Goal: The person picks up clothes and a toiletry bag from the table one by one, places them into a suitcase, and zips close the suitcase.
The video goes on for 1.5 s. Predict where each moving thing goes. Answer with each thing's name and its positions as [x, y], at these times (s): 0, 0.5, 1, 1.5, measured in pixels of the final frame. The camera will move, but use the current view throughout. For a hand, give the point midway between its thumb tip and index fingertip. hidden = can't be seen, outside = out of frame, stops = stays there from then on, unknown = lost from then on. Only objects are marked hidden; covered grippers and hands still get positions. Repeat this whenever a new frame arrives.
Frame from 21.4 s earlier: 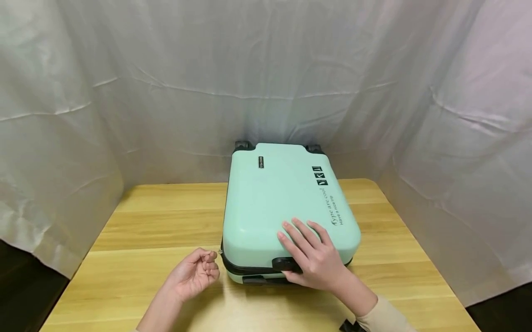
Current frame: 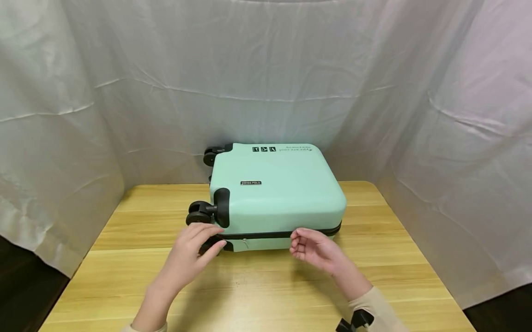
left hand: [225, 238] [237, 246] [241, 247] unknown
right hand: [297, 234] [311, 223] [307, 211] unknown

